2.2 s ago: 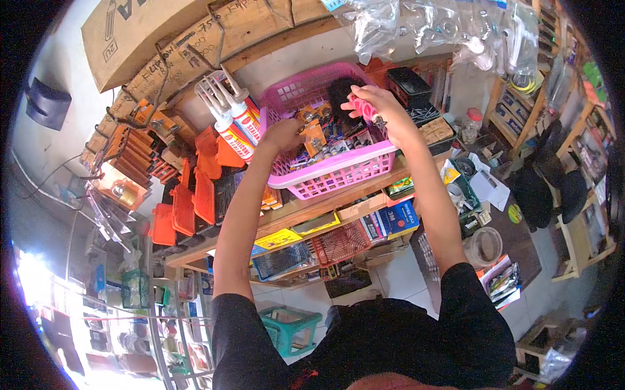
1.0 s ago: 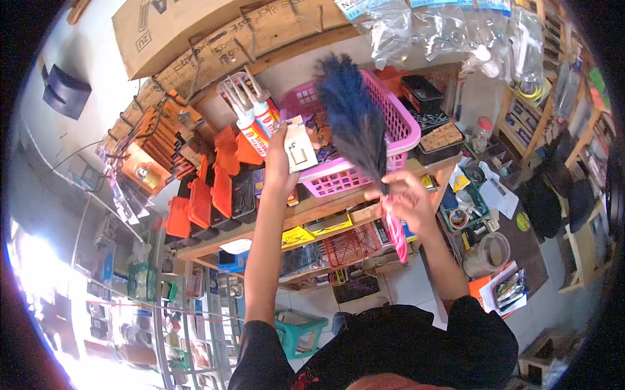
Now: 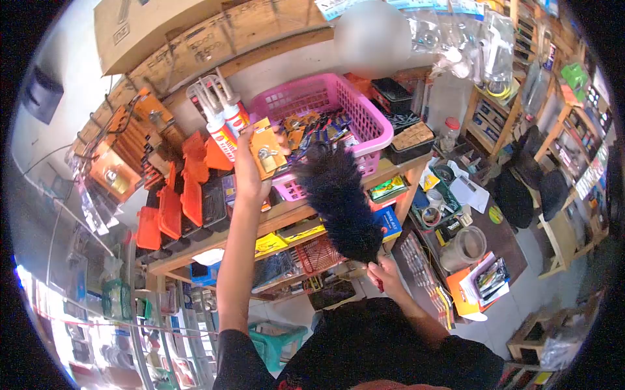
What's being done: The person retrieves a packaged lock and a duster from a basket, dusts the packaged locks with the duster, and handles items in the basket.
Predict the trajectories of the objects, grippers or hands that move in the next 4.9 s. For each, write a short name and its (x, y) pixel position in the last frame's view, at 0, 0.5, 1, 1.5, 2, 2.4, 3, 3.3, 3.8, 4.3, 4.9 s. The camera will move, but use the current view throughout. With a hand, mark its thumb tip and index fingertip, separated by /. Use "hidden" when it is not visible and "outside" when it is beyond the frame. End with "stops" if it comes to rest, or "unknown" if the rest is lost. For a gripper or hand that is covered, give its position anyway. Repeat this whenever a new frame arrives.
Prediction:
dark feather duster with pink handle: (342, 203) (328, 207) (310, 208) (294, 218) (270, 246) (249, 257) (251, 279) (273, 260) (205, 282) (213, 279) (212, 283)
orange padlock pack: (267, 149) (240, 195) (212, 222) (184, 252) (162, 277) (144, 294) (134, 309) (139, 306) (140, 311) hidden hidden
left hand: (249, 128)/(267, 125) (219, 174)/(236, 167) (197, 203)/(215, 199) (177, 235)/(187, 233) (143, 258)/(163, 262) (139, 286)/(149, 284) (126, 301)/(138, 298) (123, 299)/(139, 292) (127, 305)/(136, 292) (150, 305)/(163, 282) (142, 301)/(157, 279)
right hand: (370, 265)/(366, 269) (364, 268)/(360, 273) (341, 274)/(337, 281) (311, 297)/(316, 305) (283, 321)/(289, 323) (267, 324)/(273, 328) (271, 340)/(278, 351) (289, 334)/(295, 336) (239, 335)/(254, 348) (242, 327)/(252, 341) (239, 332)/(253, 347)

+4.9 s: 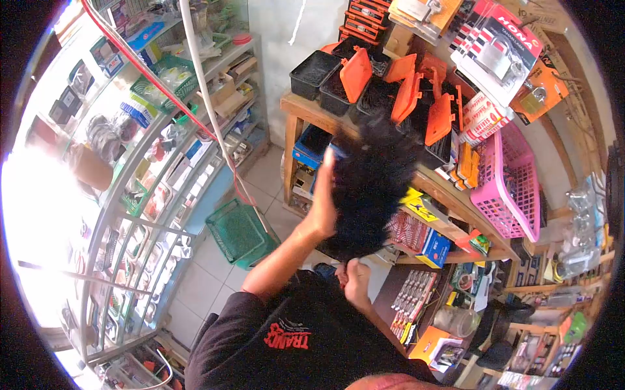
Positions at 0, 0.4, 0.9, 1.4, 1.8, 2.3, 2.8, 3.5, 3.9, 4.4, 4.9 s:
dark feather duster with pink handle: (368, 190) (326, 205) (323, 205) (332, 210) (334, 213) (342, 200) (332, 204) (343, 200) (305, 213) (322, 195) (334, 199)
left hand: (326, 150)/(365, 145) (320, 164)/(342, 159) (287, 165)/(328, 167) (296, 177)/(340, 171) (268, 167)/(314, 157) (290, 175)/(332, 168) (284, 181)/(328, 168) (273, 177)/(292, 171) (246, 177)/(294, 158) (302, 192)/(347, 189) (291, 189)/(327, 183)
right hand: (355, 259)/(341, 277) (337, 265)/(333, 284) (336, 259)/(330, 277) (349, 263)/(344, 281) (354, 266)/(350, 286) (354, 263)/(353, 286) (340, 277)/(338, 298) (355, 280)/(351, 300) (337, 276)/(339, 294) (346, 262)/(340, 284) (348, 261)/(335, 279)

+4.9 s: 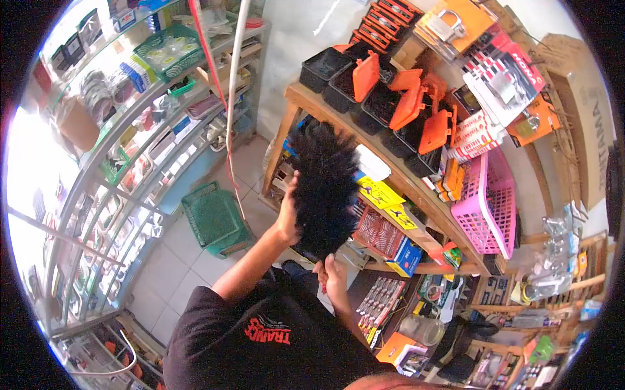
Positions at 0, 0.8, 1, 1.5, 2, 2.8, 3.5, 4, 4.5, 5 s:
dark feather duster with pink handle: (324, 192) (315, 182) (295, 204) (289, 198) (305, 208) (349, 232) (381, 263) (369, 253) (367, 257) (401, 260)
orange padlock pack: hidden hidden hidden hidden hidden hidden hidden hidden (410, 231) (380, 208)
left hand: (288, 174)/(322, 174) (295, 192)/(326, 191) (266, 180)/(301, 178) (251, 180)/(283, 174) (223, 180)/(263, 173) (316, 226)/(346, 212) (381, 263)/(391, 258) (410, 243)/(422, 233) (442, 234)/(461, 233) (416, 223)/(429, 211)
right hand: (332, 255)/(316, 272) (315, 253)/(325, 246) (303, 271)/(310, 260) (300, 261)/(303, 256) (314, 268)/(314, 256) (353, 272)/(355, 272) (381, 301)/(383, 302) (374, 298)/(373, 297) (376, 291)/(376, 287) (403, 306)/(401, 305)

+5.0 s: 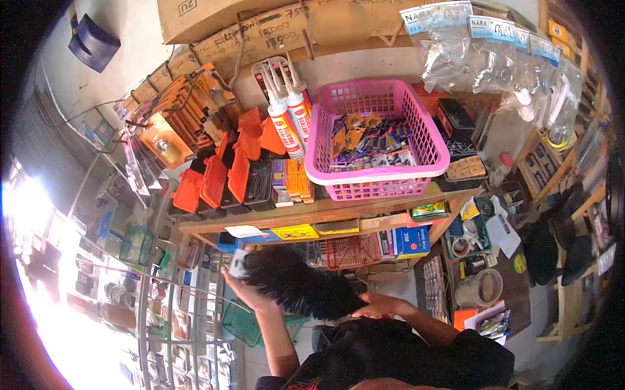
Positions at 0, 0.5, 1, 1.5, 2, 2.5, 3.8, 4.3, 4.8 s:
dark feather duster with pink handle: (301, 285) (377, 145) (364, 129) (295, 131) (295, 131) (295, 131) (348, 121) (388, 108) (408, 111)
orange padlock pack: (239, 264) (249, 284) (252, 265) (235, 191) (230, 120) (237, 127) (212, 91) stops
left hand: (226, 268)/(243, 247) (232, 283)/(242, 276) (243, 257)/(247, 255) (202, 187)/(196, 187) (170, 148)/(178, 125) (201, 184)/(184, 141) (303, 297)/(314, 287) (308, 268)/(320, 253) (377, 118)/(373, 106)
right hand: (355, 316)/(364, 314) (419, 245)/(425, 196) (373, 138)/(381, 123) (213, 215)/(222, 192) (192, 134)/(195, 125) (210, 126)/(214, 125) (365, 161)/(370, 161) (455, 97)/(425, 93) (429, 113)/(436, 107)

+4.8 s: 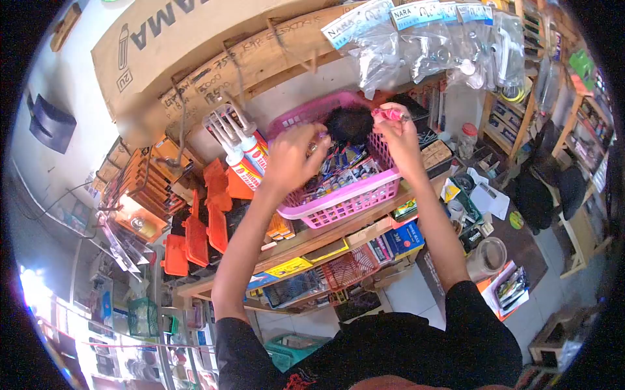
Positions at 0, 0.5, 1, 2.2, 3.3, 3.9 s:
dark feather duster with pink handle: (355, 124) (378, 112) (387, 110) (343, 149) (355, 180) (303, 355)
small white-backed padlock pack: hidden hidden hidden (346, 363) (342, 341) (289, 325)
left hand: (326, 142)/(320, 131) (322, 149)/(316, 147) (311, 150)/(309, 133) (352, 367)/(350, 361) (341, 335)/(341, 332) (282, 330)/(285, 314)
right hand: (377, 119)/(382, 110) (383, 119)/(385, 112) (379, 123)/(384, 116) (364, 118)/(362, 119) (410, 266)/(407, 257) (382, 367)/(375, 361)

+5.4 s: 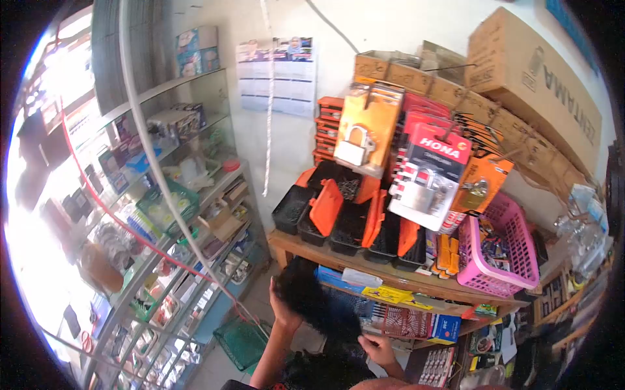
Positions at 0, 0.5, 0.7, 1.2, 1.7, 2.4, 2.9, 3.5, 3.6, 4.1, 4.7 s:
dark feather duster with pink handle: (318, 304) (296, 321) (317, 311) (349, 346) (388, 344) (435, 339) (465, 325) (452, 340) (457, 341) (447, 358) (455, 353)
small white-backed padlock pack: hidden hidden (279, 319) hidden hidden hidden hidden (513, 315) (506, 316) (487, 326) (497, 322)
left hand: (274, 276)/(298, 266) (248, 305)/(273, 288) (257, 306)/(286, 291) (305, 333)/(333, 319) (360, 336)/(378, 322) (444, 313)/(459, 302) (506, 297)/(518, 290) (505, 310)/(523, 306) (500, 316)/(512, 307) (481, 326)/(494, 319) (485, 328)/(500, 321)
right hand: (358, 340)/(358, 338) (344, 346)/(346, 347) (364, 340)/(369, 345) (394, 366)/(403, 371) (423, 367)/(424, 375) (452, 375)/(448, 380) (466, 372)/(461, 375) (464, 376)/(461, 383) (467, 377)/(463, 383) (465, 389)/outside outside

